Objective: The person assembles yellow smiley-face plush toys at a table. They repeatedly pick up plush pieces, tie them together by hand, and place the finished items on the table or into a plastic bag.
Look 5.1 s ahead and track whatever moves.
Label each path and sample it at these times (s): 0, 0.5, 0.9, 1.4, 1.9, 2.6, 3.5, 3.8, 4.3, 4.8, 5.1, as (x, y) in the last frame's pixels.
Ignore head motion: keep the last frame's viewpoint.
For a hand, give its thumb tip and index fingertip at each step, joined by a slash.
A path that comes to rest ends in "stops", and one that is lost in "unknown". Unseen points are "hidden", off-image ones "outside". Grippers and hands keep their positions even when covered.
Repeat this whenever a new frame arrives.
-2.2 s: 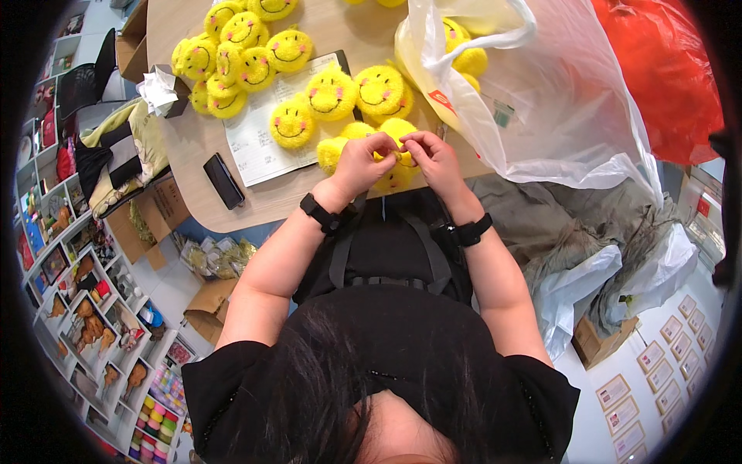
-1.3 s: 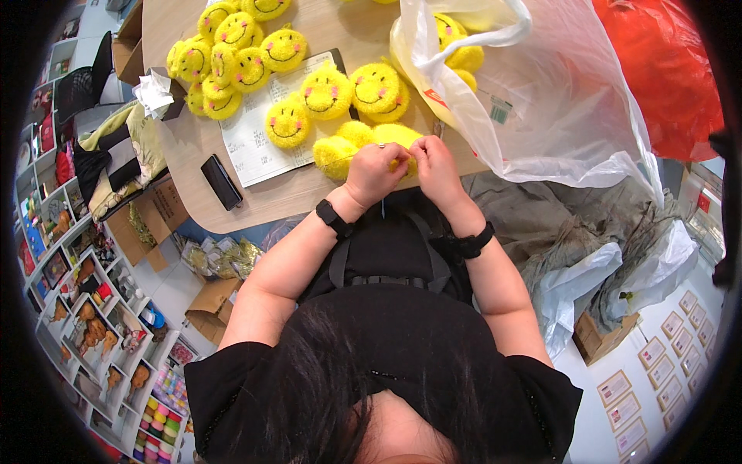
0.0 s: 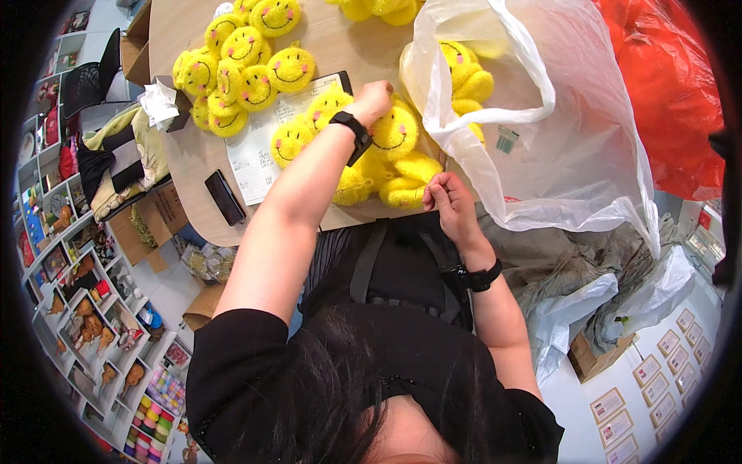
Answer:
strung bunch of yellow smiley plushes: (385, 180) (387, 179) (380, 184) (382, 188) (385, 188) (392, 182) (382, 182) (383, 181) (373, 190) (324, 205) (333, 192)
yellow smiley plush: (393, 128) (391, 124) (414, 156) (409, 154) (405, 147) (409, 153) hidden hidden hidden hidden hidden
left hand: (388, 98)/(394, 90) (394, 95)/(387, 92) (410, 153)/(410, 150) (403, 152)/(408, 155) (404, 154)/(403, 147) (409, 153)/(407, 151) (346, 194)/(338, 183) (343, 190)/(337, 189) (305, 218)/(305, 220) (247, 249)/(246, 251) (274, 220)/(273, 220)
right hand: (433, 186)/(430, 190) (437, 182)/(432, 184) (415, 167)/(411, 169) (415, 157)/(415, 156) (422, 150)/(421, 147) (418, 151)/(419, 148) (438, 158)/(435, 159) (440, 161)/(436, 161) (456, 153)/(451, 150) (448, 154)/(445, 152) (435, 153)/(433, 153)

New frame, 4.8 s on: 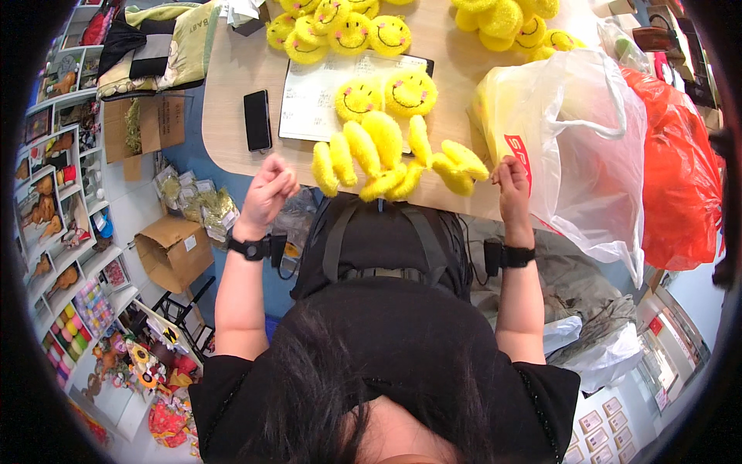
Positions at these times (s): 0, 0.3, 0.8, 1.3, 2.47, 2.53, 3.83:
yellow smiley plush: (358, 100) (358, 100) (358, 100) (358, 100) (358, 100) (358, 100) (410, 186)
left hand: (285, 171)/(283, 173) (314, 158)/(313, 157) (370, 173)/(381, 145) (370, 166)/(362, 142) (398, 185)/(403, 157) (399, 186)/(405, 158) (440, 160)/(441, 160)
right hand: (501, 163)/(499, 161) (485, 159)/(483, 159) (482, 159)/(479, 157) (486, 160)/(485, 159) (488, 167)/(487, 165) (488, 167)/(486, 165) (465, 165)/(463, 163)

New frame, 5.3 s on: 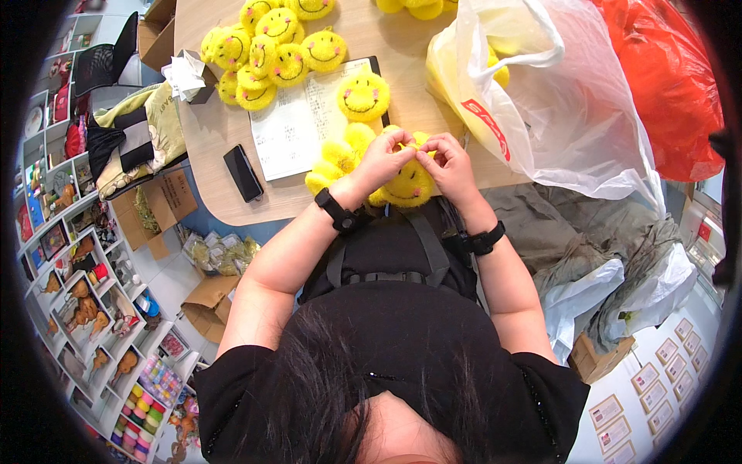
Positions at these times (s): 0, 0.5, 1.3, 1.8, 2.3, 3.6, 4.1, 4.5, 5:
strung bunch of yellow smiley plushes: (354, 162) (356, 163) (366, 166) (368, 162) (347, 173) (359, 174) (368, 172) stops
yellow smiley plush: (407, 183) (411, 188) (418, 143) (405, 139) hidden hidden hidden hidden hidden
left hand: (414, 151)/(412, 148) (419, 151)/(423, 149) (325, 158)/(321, 151) (348, 166)/(343, 167) (333, 233)/(330, 232) (374, 172)/(374, 172) (369, 166)/(368, 171) stops
right hand: (418, 155)/(423, 153) (428, 155)/(429, 147) (439, 136)/(441, 133) (436, 132)/(439, 128) (383, 168)/(385, 165) (367, 167)/(367, 165) (402, 167)/(390, 157) (403, 166)/(390, 153) (373, 163)/(374, 157)

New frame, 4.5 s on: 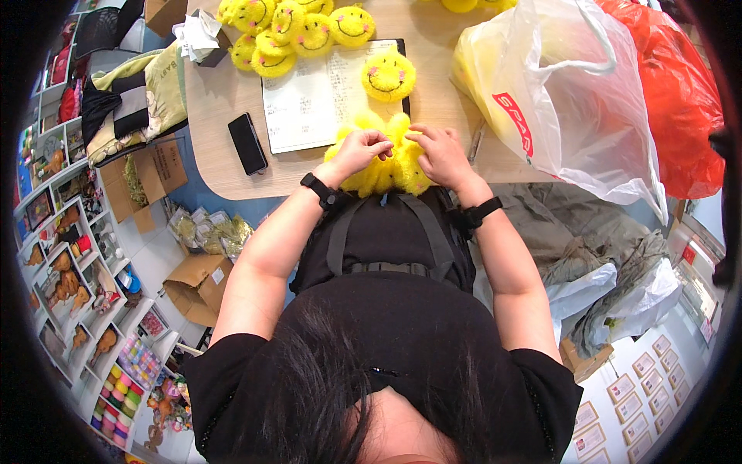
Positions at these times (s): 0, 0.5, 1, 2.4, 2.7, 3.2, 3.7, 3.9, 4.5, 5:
right hand: (423, 150)/(411, 136) (394, 144)/(395, 138) (423, 127)/(423, 121) (385, 151)/(391, 148) (390, 151)/(395, 152) (391, 151)/(390, 150) (391, 150)/(393, 150) (390, 152)/(390, 149) (391, 143)/(394, 142) (406, 146)/(404, 140)

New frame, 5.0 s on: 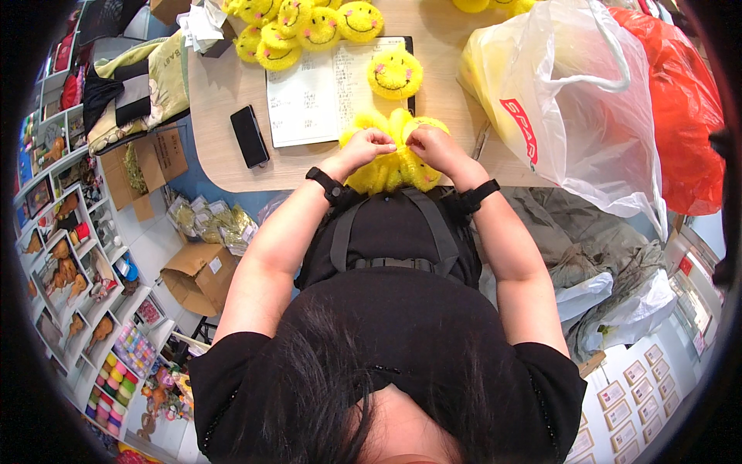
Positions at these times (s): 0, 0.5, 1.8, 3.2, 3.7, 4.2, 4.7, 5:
right hand: (410, 146)/(408, 140) (400, 140)/(396, 136) (401, 154)/(405, 151) (391, 145)/(394, 140) (395, 139)/(398, 137) (403, 148)/(404, 145) (464, 133)/(472, 134) (470, 144)/(482, 142)

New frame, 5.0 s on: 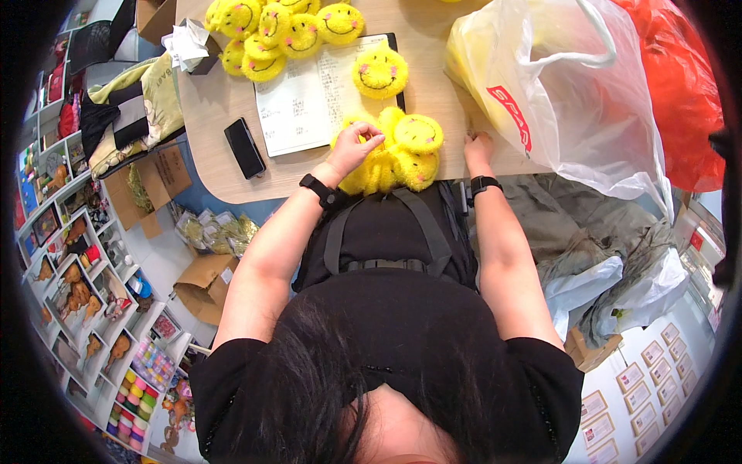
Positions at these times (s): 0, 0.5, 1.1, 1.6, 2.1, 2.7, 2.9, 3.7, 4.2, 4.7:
strung bunch of yellow smiley plushes: (387, 151) (388, 152) (384, 152) (382, 150) (399, 146) outside outside stops
small metal thread snips: (472, 131) (409, 146) (450, 125) (479, 141) (479, 141) (479, 141) (479, 141) (479, 141) (479, 141) hidden
white SPAR plastic bag: (558, 93) (558, 93) (558, 93) (558, 93) (558, 93) (558, 93) (558, 93) (558, 93) (580, 77) (620, 101)
bunch of yellow smiley plushes: hidden hidden hidden hidden hidden hidden hidden (498, 57) (587, 102) (532, 234)
left hand: (381, 138)/(378, 137) (382, 132)/(378, 130) (361, 113)/(360, 111) (318, 108)/(316, 109) (305, 121)/(305, 123) (322, 157)/(319, 158) (322, 150)/(319, 150) (469, 122)/(448, 61) (528, 96)/(479, 63) (472, 95)/(477, 87)
right hand: (466, 135)/(478, 132) (411, 150)/(424, 147) (446, 128)/(452, 124) (400, 172)/(398, 145) (426, 139)/(422, 136) outside (409, 76)/(408, 54) (484, 68)/(478, 46) (613, 95)/(611, 77) (590, 224)/(596, 189)

